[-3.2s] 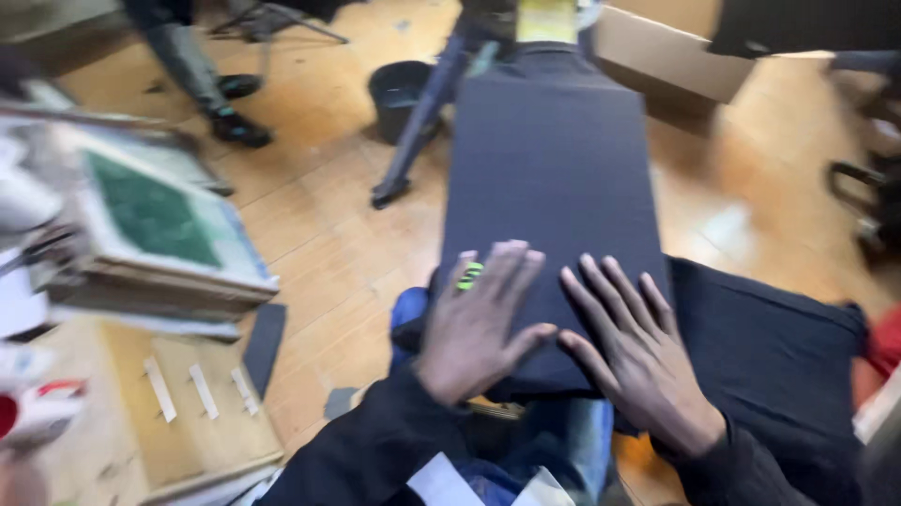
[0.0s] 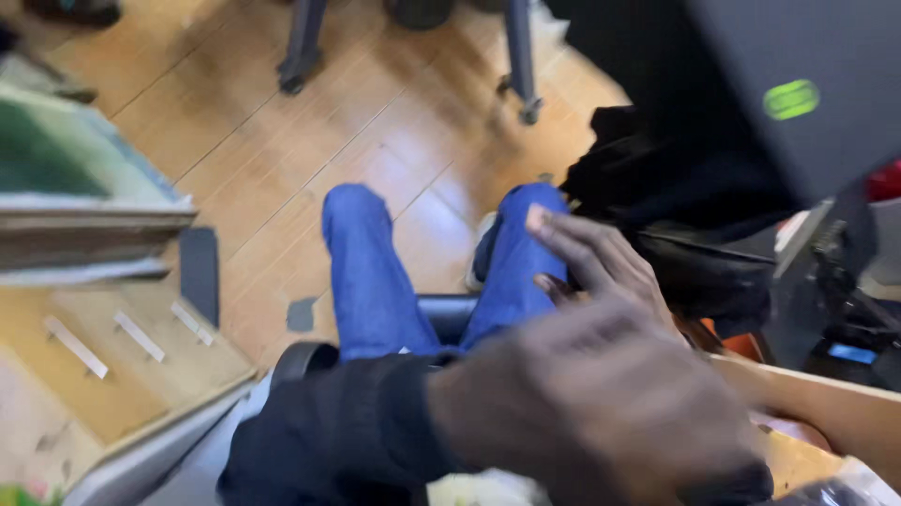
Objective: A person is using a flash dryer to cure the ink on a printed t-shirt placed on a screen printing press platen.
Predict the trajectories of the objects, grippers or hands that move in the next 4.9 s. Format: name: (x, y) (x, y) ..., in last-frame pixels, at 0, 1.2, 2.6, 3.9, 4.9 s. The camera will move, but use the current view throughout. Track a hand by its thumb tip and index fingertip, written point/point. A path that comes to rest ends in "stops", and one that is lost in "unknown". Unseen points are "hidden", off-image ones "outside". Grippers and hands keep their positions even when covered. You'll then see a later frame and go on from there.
black t-shirt with green logo on platen: (795, 70) (422, 83) (443, 72) (443, 72) (441, 90)
left hand: outside/(875, 372) (440, 307)/(423, 216) (405, 241)/(369, 154) (451, 229)/(423, 144) (435, 216)/(409, 136)
right hand: (546, 270)/(540, 213) (477, 217)/(486, 132) (464, 181)/(465, 99) (504, 169)/(500, 94) (523, 165)/(516, 94)

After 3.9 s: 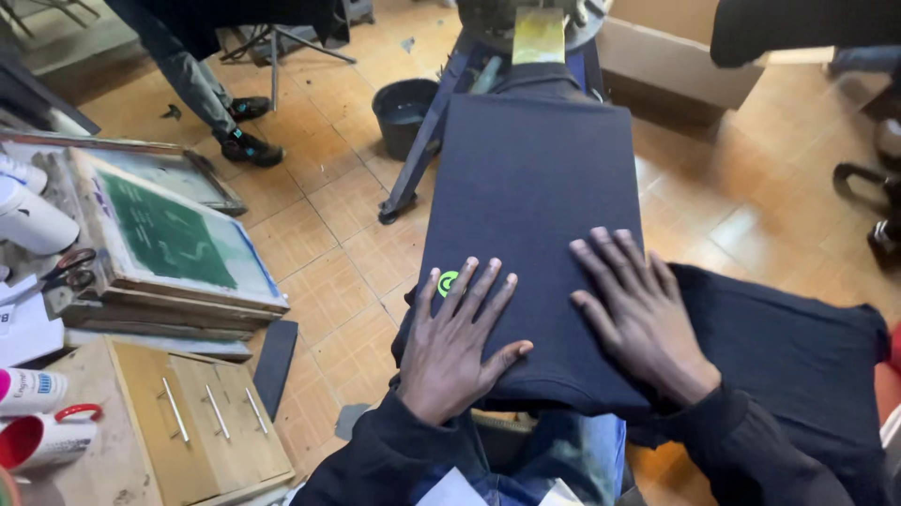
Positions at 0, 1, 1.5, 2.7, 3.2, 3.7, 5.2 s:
black t-shirt with green logo on platen: (535, 239) (534, 239) (340, 194) hidden hidden hidden hidden
black t-shirt with green logo on platen: (805, 28) (805, 28) (741, 72) (627, 228) (560, 233) stops
left hand: (531, 343)/(516, 275) (518, 331)/(504, 268) (353, 319)/(360, 309) (642, 393)/(633, 320) (555, 338)/(515, 261) (434, 304)/(426, 248) (565, 434)/(618, 354)
right hand: (577, 302)/(577, 245) (593, 301)/(589, 246) (587, 334)/(593, 279) (651, 324)/(650, 263) (606, 305)/(613, 248) (608, 308)/(608, 252) (627, 313)/(641, 252)

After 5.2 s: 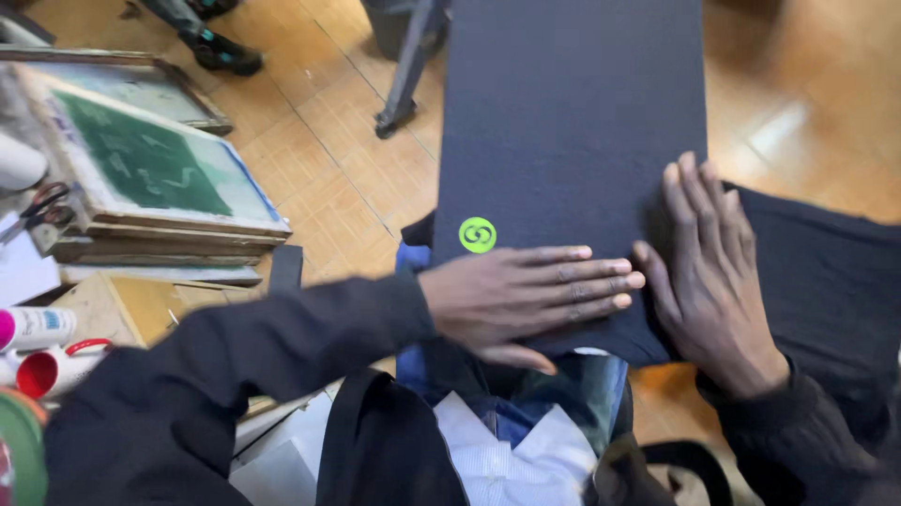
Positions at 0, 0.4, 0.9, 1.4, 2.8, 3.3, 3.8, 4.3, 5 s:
black t-shirt with green logo on platen: (570, 155) (570, 155) (491, 176) (494, 173) hidden hidden hidden hidden hidden
black t-shirt with green logo on platen: hidden hidden hidden hidden outside outside (594, 162) (513, 168) (505, 165)
left hand: (559, 383)/(627, 299) (513, 382)/(538, 311) (437, 369)/(457, 317) (440, 333)/(444, 275) (427, 327)/(445, 310) (487, 345)/(502, 335) (525, 394)/(536, 336) (477, 348)/(491, 307) (472, 350)/(485, 315)
right hand: (643, 250)/(669, 174) (554, 356)/(514, 277) (546, 413)/(460, 321) (579, 253)/(581, 166) (558, 343)/(548, 302) (636, 350)/(625, 307) (650, 332)/(628, 278) (579, 278)/(562, 212) (584, 180)/(579, 115)

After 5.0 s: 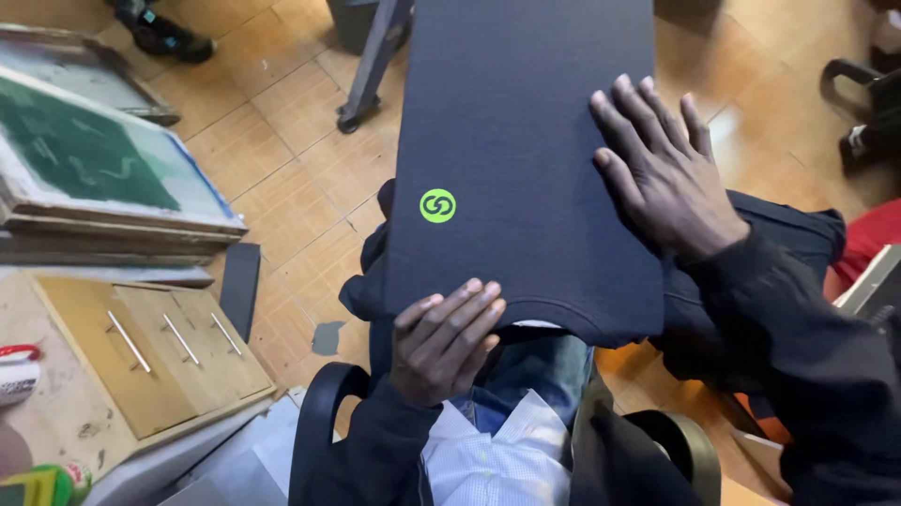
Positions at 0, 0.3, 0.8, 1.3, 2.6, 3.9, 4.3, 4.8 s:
black t-shirt with green logo on platen: hidden hidden outside outside outside hidden outside (764, 135)
black t-shirt with green logo on platen: (532, 141) (532, 141) (532, 141) (532, 141) (532, 141) hidden outside outside
left hand: (494, 336)/(504, 300) (487, 337)/(504, 310) (541, 315)/(542, 243) (544, 296)/(534, 225) (540, 296)/(529, 227) unknown
right hand: (594, 165)/(590, 102) (565, 231)/(555, 165) (562, 261)/(564, 177) (559, 253)/(554, 186) (550, 260)/(546, 192) (527, 306)/(510, 280) (580, 316)/(560, 290) (701, 277)/(679, 252)

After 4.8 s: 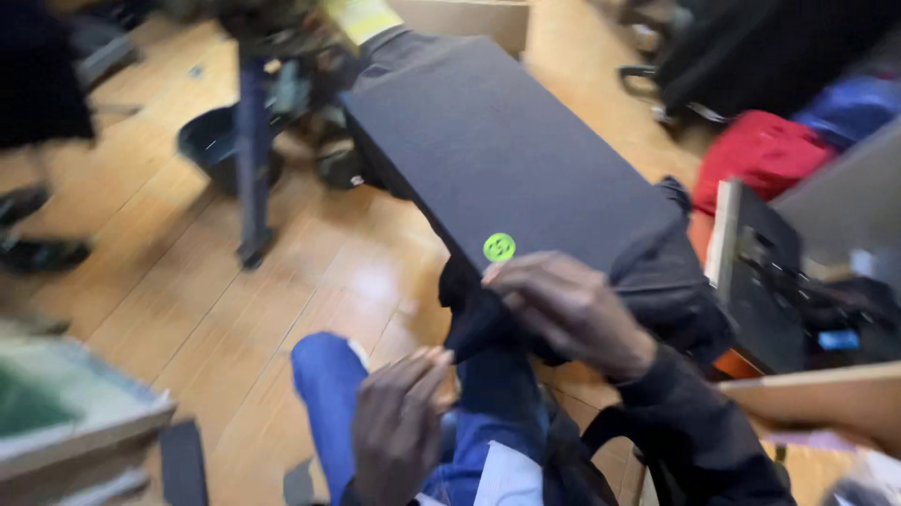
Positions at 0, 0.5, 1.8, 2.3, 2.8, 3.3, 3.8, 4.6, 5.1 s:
black t-shirt with green logo on platen: (514, 176) (382, 251) (246, 330) stops
left hand: (437, 400)/(446, 363) (441, 391)/(419, 331) (389, 414)/(392, 371) (391, 404)/(390, 373) (393, 403)/(397, 366) (388, 394)/(393, 372) (379, 410)/(387, 377) stops
right hand: (507, 300)/(486, 288) (456, 312)/(426, 257) (479, 254)/(459, 204) (461, 292)/(430, 246) (452, 303)/(417, 258) (450, 307)/(411, 262) stops

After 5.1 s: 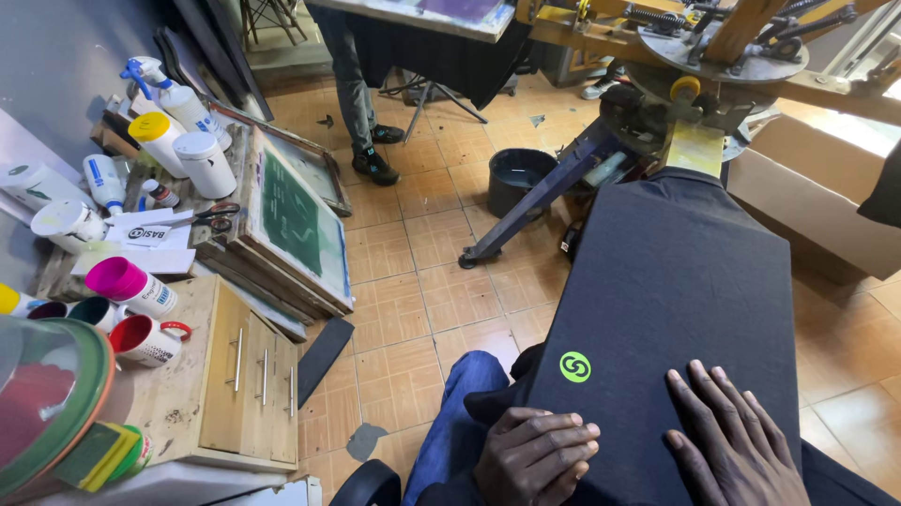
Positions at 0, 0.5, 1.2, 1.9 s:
left hand: (587, 464)/(597, 448) (575, 460)/(589, 440) (554, 448)/(567, 427) (547, 450)/(565, 426)

